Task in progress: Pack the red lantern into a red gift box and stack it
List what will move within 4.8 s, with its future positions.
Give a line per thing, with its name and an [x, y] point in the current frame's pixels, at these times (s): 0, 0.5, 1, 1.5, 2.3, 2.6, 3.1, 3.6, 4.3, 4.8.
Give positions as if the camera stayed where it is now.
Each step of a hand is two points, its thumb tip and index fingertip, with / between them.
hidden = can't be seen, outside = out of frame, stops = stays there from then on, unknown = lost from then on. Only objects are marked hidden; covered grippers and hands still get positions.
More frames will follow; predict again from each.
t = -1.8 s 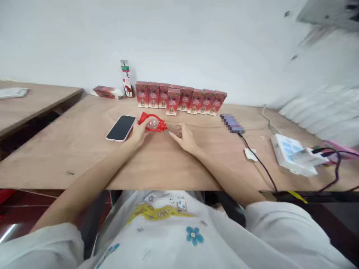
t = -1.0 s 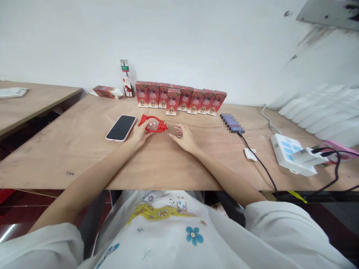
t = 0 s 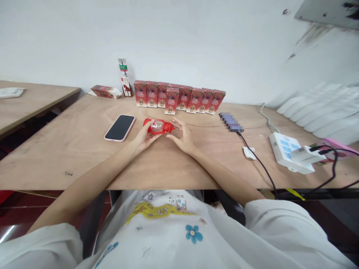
red lantern: [158, 126] [157, 125] [157, 125] [158, 125] [165, 125] [173, 122] [168, 125] stops
red gift box: [104, 91] [104, 91] [104, 91] [104, 91] [104, 91] [104, 91] [104, 91] [101, 90] [142, 111] [141, 127]
left hand: [155, 120]/[156, 121] [154, 119]/[155, 120] [154, 119]/[155, 120] [155, 120]/[156, 119] [167, 132]/[157, 124] [172, 133]/[167, 126] [148, 122]/[152, 117] [118, 102]/[120, 101] [144, 124]/[148, 122] [156, 153]/[161, 152]
right hand: [166, 137]/[171, 118] [166, 136]/[173, 115] [165, 136]/[173, 115] [165, 136]/[170, 119] [178, 128]/[176, 117] [175, 134]/[171, 121] [168, 139]/[162, 132] [163, 147]/[157, 146] [164, 143]/[166, 126] [161, 145]/[157, 146]

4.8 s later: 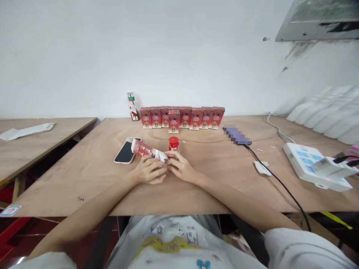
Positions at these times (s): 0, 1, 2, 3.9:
red gift box: [146, 151] [145, 157] [140, 157] [156, 151]
left hand: [163, 174]/[167, 172] [163, 175]/[163, 161] [161, 164]/[160, 155] [155, 174]/[147, 149]
right hand: [167, 165]/[164, 166] [165, 166]/[166, 169] [176, 165]/[169, 158] [163, 172]/[157, 169]

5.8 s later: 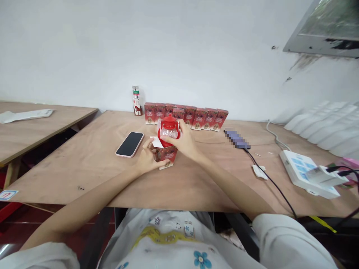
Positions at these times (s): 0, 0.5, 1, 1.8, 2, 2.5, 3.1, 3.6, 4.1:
red lantern: [169, 132] [167, 137] [167, 146] [167, 146] hidden hidden hidden hidden hidden
red gift box: [165, 155] [166, 155] [167, 155] [166, 158] [166, 158] [166, 153] [192, 119] [187, 123] [187, 123]
left hand: [168, 161]/[156, 142] [167, 161]/[154, 138] [167, 162]/[161, 135] [166, 163]/[162, 132] [166, 164]/[167, 141] [168, 159]/[157, 135] [169, 166]/[167, 151] [159, 142]/[161, 125] [156, 117]/[157, 101]
right hand: [161, 137]/[171, 127] [161, 142]/[168, 136] [172, 140]/[167, 145] [166, 137]/[163, 129] [167, 141]/[162, 126] [166, 152]/[160, 148] [190, 118]/[200, 104] [195, 116]/[202, 103] [206, 122]/[199, 105]

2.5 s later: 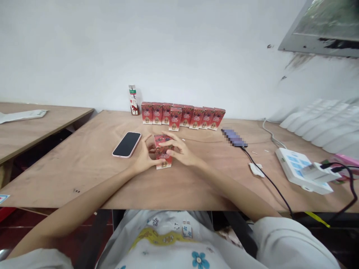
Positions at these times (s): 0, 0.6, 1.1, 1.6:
red gift box: [164, 152] [190, 118] [185, 122] [185, 122]
left hand: [166, 159]/[154, 135] [167, 166]/[165, 151] [157, 142]/[159, 125] [154, 117]/[154, 100]
right hand: [164, 152]/[158, 148] [188, 117]/[197, 103] [193, 115]/[199, 102] [204, 121]/[197, 104]

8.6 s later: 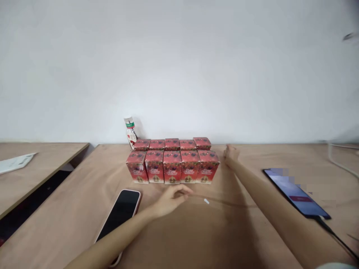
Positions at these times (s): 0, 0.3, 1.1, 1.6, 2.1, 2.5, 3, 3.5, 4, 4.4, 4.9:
red gift box: [138, 167] [138, 167] [138, 172] [169, 229] [172, 218] [167, 217] [172, 220] [171, 212] [146, 209] [150, 213] [149, 213]
black lantern: hidden hidden hidden hidden hidden hidden hidden [222, 193] [207, 214] stops
left hand: [189, 198]/[191, 197] [136, 181]/[127, 177] [139, 187]/[138, 170] [157, 249]/[150, 207] [160, 219]/[153, 201] [154, 216]/[149, 201] [166, 234]/[151, 207] [171, 238]/[161, 213] [155, 229]/[151, 204] [158, 235]/[158, 210] [160, 235]/[156, 212]
right hand: [226, 143]/[231, 151] [228, 170]/[234, 184] [199, 195]/[192, 188] [202, 254]/[200, 211] [203, 202]/[189, 189] [201, 211]/[198, 222] [191, 208]/[192, 217] [263, 185]/[252, 185] [212, 194]/[211, 203] [180, 253]/[174, 233] [183, 251]/[176, 231]

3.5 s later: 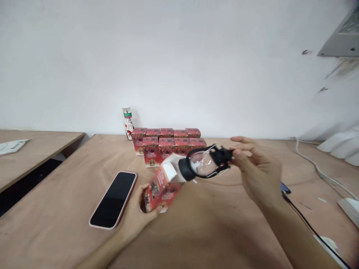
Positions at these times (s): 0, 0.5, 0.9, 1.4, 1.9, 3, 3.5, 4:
red gift box: [163, 187] [140, 185] [145, 187] [143, 186] [148, 190] [88, 167] [96, 153] [96, 153]
black lantern: [204, 162] [193, 185] [194, 183] [194, 183] [194, 183] [194, 183] [194, 183] [189, 185]
left hand: [162, 205]/[154, 188] [149, 197]/[145, 183] [151, 201]/[151, 187] [153, 199]/[150, 188] [155, 204]/[152, 191] [104, 174]/[98, 174] [106, 158]/[106, 158] unknown
right hand: [232, 150]/[226, 154] [198, 168]/[196, 176] [169, 212]/[165, 196] [172, 214]/[167, 198] [170, 235]/[166, 223] [176, 214]/[169, 209] [181, 206]/[172, 201] [184, 191]/[183, 179]

